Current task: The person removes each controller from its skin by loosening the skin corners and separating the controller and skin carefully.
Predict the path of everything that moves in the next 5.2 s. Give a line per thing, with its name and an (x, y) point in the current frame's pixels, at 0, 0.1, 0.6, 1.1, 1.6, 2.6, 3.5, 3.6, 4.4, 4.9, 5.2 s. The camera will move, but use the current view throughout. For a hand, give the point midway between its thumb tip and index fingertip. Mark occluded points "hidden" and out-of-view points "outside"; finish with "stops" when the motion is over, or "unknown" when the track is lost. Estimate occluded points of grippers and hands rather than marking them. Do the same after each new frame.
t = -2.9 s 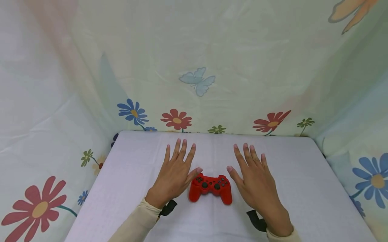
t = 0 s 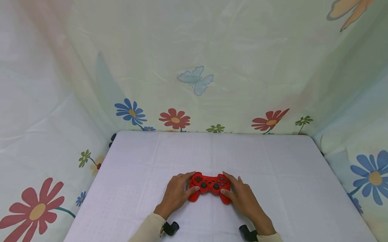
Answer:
game controller in red silicone skin: (210, 184) (210, 184) (208, 181) (207, 181) (208, 183) (208, 187) (210, 191) (210, 191) (209, 193) stops
left hand: (206, 181) (206, 181) (204, 178) (203, 179) (205, 179) (214, 183) (217, 188) (217, 189) (215, 190) stops
right hand: (231, 182) (231, 182) (230, 181) (230, 182) (230, 184) (228, 184) (223, 188) (223, 188) (226, 191) stops

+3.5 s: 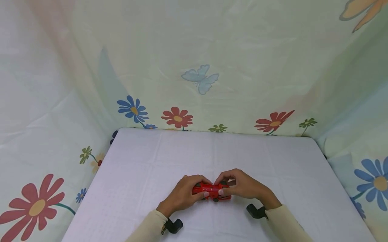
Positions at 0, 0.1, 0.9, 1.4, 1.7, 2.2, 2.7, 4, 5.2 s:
right hand: (225, 189) (225, 189) (228, 192) (229, 192) (229, 193) (228, 193) (234, 194) (238, 200) (240, 201)

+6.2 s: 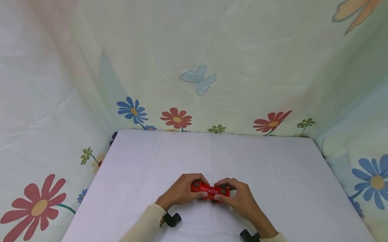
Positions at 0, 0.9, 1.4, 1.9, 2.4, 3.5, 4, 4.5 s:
left hand: (217, 190) (210, 185) (211, 189) (211, 186) (204, 185) (208, 189) (209, 191) (210, 192)
right hand: (223, 190) (223, 195) stops

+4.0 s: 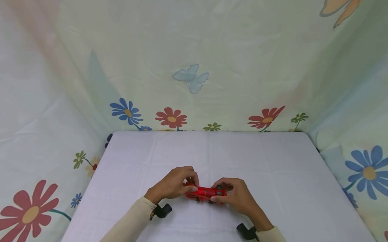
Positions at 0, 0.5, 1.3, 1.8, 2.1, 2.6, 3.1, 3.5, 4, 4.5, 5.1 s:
game controller in red silicone skin: (206, 193) (206, 193) (206, 193) (205, 191) (206, 189) stops
left hand: (206, 189) (207, 190) (204, 188) (197, 187) (200, 183) (202, 183) (200, 182) (201, 181) (201, 179) (201, 180) (203, 182)
right hand: (219, 193) (220, 193) (220, 192) (220, 190) (220, 187) (226, 184) (232, 191) stops

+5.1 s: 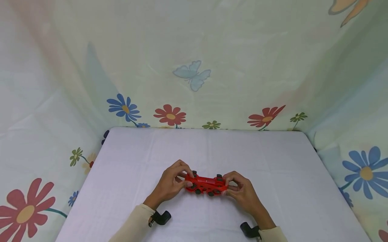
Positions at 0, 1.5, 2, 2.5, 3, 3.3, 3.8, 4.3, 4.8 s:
left hand: (203, 181) (200, 177) (197, 179) (192, 183) (200, 181) (198, 181) (198, 180) (198, 183) (201, 180)
right hand: (233, 189) (231, 182) (232, 184) (233, 186) (233, 185) (233, 184) (231, 183) (231, 184) (226, 179)

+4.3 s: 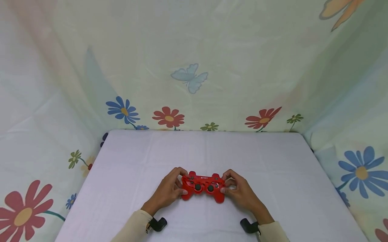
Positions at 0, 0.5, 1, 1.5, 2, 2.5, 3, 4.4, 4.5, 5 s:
left hand: (197, 184) (200, 181) (208, 180) (206, 178) (206, 178) (206, 179) (205, 183) (206, 186) (207, 184) (213, 182)
right hand: (229, 185) (224, 179) (219, 178) (212, 179) (209, 181) (208, 182) (207, 186) (207, 190) (207, 189) (218, 181)

